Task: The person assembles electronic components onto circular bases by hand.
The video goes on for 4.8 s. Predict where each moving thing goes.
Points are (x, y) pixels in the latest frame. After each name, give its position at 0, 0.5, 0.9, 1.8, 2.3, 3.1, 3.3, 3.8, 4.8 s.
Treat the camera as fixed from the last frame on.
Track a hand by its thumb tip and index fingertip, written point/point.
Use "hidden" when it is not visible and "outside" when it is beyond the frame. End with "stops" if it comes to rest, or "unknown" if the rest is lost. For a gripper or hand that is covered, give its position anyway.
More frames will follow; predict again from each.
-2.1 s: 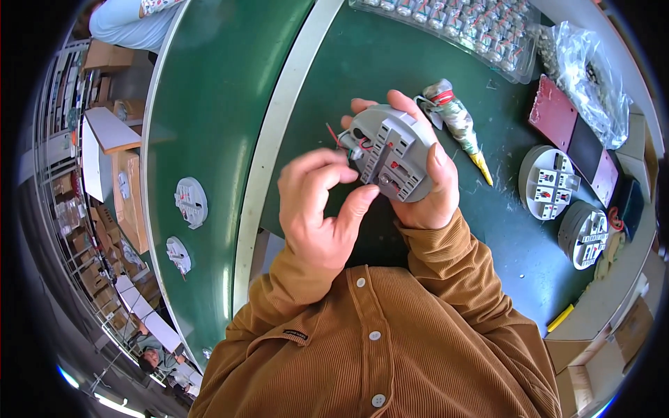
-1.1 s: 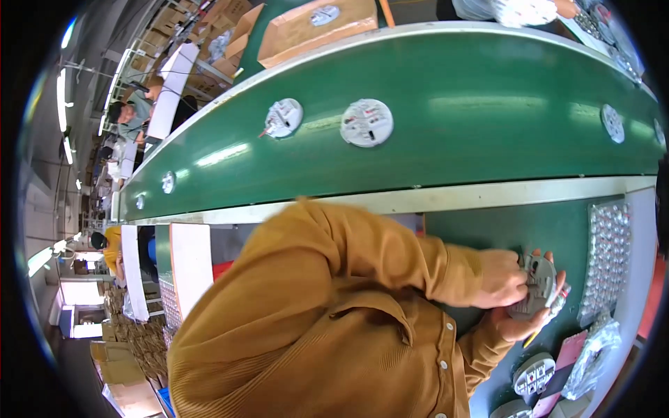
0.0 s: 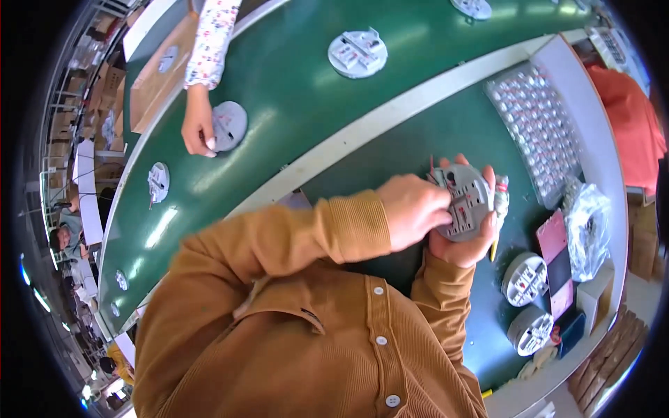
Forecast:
round grey plastic base: (463, 202) (456, 197) (447, 196) (433, 178) (433, 180) (431, 182) (430, 184) (376, 52) (324, 44)
round grey plastic base: (358, 52) (358, 52) (358, 52) (358, 52) (358, 52) (358, 52) (358, 52) (358, 52) (317, 136)
left hand: (430, 217)/(430, 215) (433, 235)/(445, 205) (431, 208)/(432, 170) (440, 157)/(391, 169) (439, 156)/(393, 169) (432, 153)/(391, 168) (421, 152)/(389, 166) (376, 65)/(370, 65) (303, 109)/(302, 109)
right hand: (486, 213)/(474, 161) (492, 201)/(472, 160) (483, 202)/(462, 174) (466, 204)/(444, 190) (471, 208)/(450, 191) (465, 210)/(444, 192) (464, 213)/(445, 192) (481, 225)/(468, 195) (581, 223)/(579, 214)

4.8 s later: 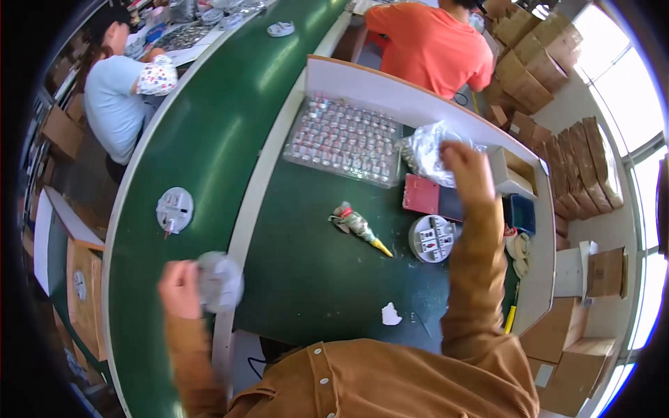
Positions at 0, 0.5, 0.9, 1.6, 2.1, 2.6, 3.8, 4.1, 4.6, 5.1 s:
round grey plastic base: (217, 282) (314, 273) (318, 256) (315, 254) (320, 250) (313, 242) (310, 223) (320, 225) (319, 217) (318, 214)
glue tube with yellow nozzle: (358, 226) (358, 226) (358, 226) (358, 226) (358, 226) (358, 226) (358, 226) (372, 202) (315, 227) (341, 220)
small component with red wires: hidden hidden hidden hidden (343, 112) hidden (297, 239) (304, 236) (302, 229) hidden
left hand: (196, 267)/(196, 267) (299, 272)/(288, 255) (326, 282)/(310, 237) unknown
right hand: (446, 164)/(440, 159) (453, 155)/(454, 151) (346, 267)/(342, 258) (323, 269)/(318, 262) (331, 112)/(347, 111) (333, 157)/(338, 148) (312, 244)/(299, 228) (375, 205)/(379, 185) (320, 230)/(311, 219) (354, 222)/(346, 212)

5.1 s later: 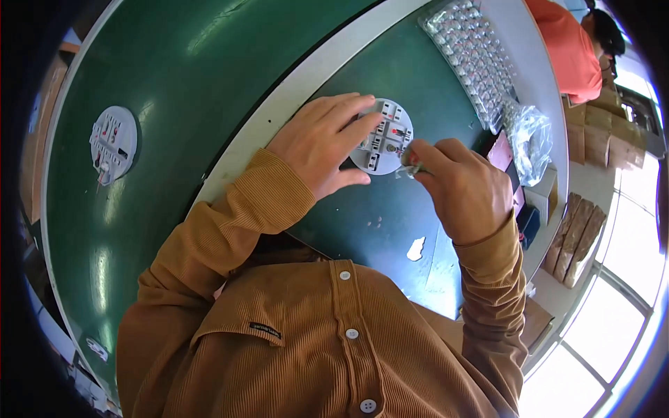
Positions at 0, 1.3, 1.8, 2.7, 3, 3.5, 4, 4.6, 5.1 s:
round grey plastic base: (379, 136) (384, 123) (392, 117) (405, 117) (423, 121) (419, 116) (426, 121) (387, 101) (386, 98)
glue tube with yellow nozzle: (413, 165) (397, 135) (412, 135) (448, 134) (459, 134) stops
small component with red wires: hidden hidden hidden hidden (396, 108) (417, 98) hidden hidden hidden
left hand: (357, 166)/(386, 119) (364, 149)/(384, 113) (371, 142)/(386, 108) (377, 147)/(398, 109) (396, 133)/(398, 107) (392, 139)/(390, 138) (429, 130)/(435, 115) (411, 71)/(391, 82) (409, 71)/(390, 81)
right hand: (431, 180)/(427, 161) (414, 149)/(408, 124) (426, 144)/(419, 119) (471, 134)/(462, 112) (461, 113)/(417, 74) (453, 136)/(424, 78) (456, 112)/(420, 79) (423, 117)/(404, 91) (423, 116)/(403, 91)

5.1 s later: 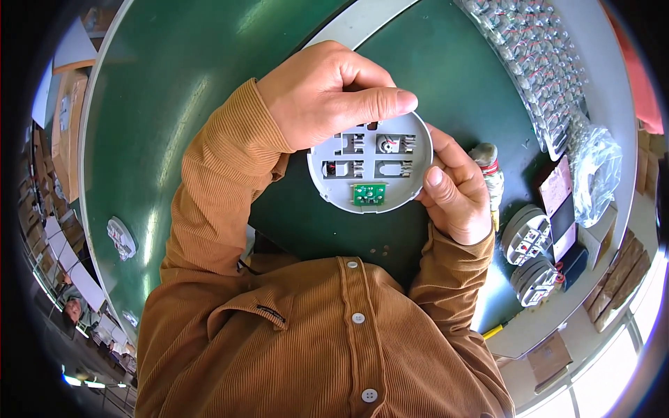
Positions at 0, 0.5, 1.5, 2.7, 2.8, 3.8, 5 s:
round grey plastic base: (370, 155) (358, 157) (372, 148) (475, 108) (477, 109) hidden hidden
round grey plastic base: hidden hidden hidden hidden hidden outside (426, 233)
left hand: (399, 108)/(377, 124) (401, 106)/(367, 127) (407, 103)/(368, 127) (403, 108)/(450, 89) (401, 108)/(448, 89) outside (377, 209)/(409, 155)
right hand: (428, 173)/(405, 128) (429, 173)/(409, 128) (440, 157)/(409, 122) (409, 170)/(405, 133) (409, 169)/(405, 133) (421, 177)/(412, 143) (618, 172)/(611, 160)

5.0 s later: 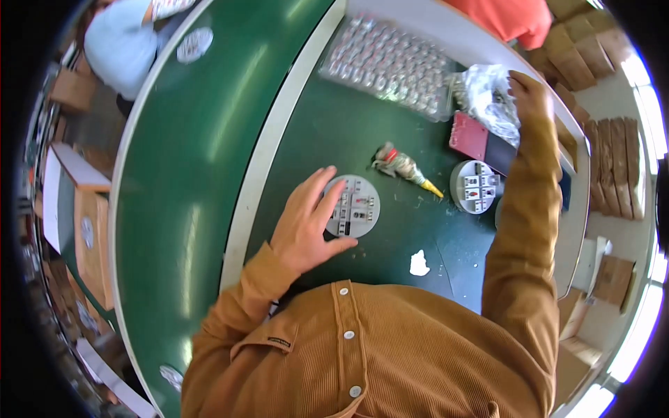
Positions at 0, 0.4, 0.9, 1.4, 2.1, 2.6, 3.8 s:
round grey plastic base: (349, 206) (343, 200) (337, 199) (336, 197) (319, 195) (315, 189) (316, 197)
glue tube with yellow nozzle: (403, 167) (403, 167) (403, 167) (403, 167) (403, 167) (403, 167) (366, 188)
small component with red wires: hidden hidden hidden (368, 34) (320, 205) stops
left hand: (345, 229)/(339, 182) (353, 232)/(350, 182) (352, 231)/(343, 183) (355, 236)/(345, 190) (328, 228)/(313, 169) (327, 223)/(310, 167) (317, 212)/(315, 196)
right hand: (509, 81)/(501, 80) (365, 217)/(359, 210) (363, 207)/(361, 196) (359, 36)/(374, 34) (339, 214)/(329, 201) (326, 215)/(317, 205) (367, 198)/(362, 152)

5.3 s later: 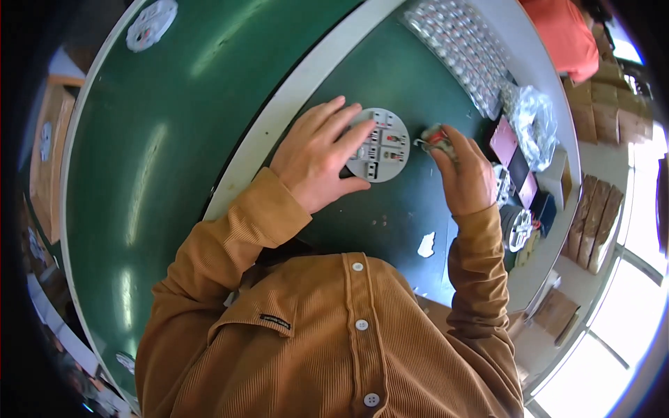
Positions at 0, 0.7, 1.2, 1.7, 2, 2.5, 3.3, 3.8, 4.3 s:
round grey plastic base: (375, 144) (379, 138) (387, 148) (336, 148) (346, 133) stops
glue tube with yellow nozzle: (441, 144) (447, 157) stops
left hand: (353, 180)/(370, 131) (369, 164)/(371, 150) (378, 167)/(383, 158) (346, 82)/(331, 106) (341, 62)/(328, 106) stops
right hand: (432, 165)/(437, 140) (420, 123)/(380, 100) (416, 132)/(386, 109) (392, 134)/(363, 121) (391, 141)/(369, 119) (395, 142)/(373, 118) stops

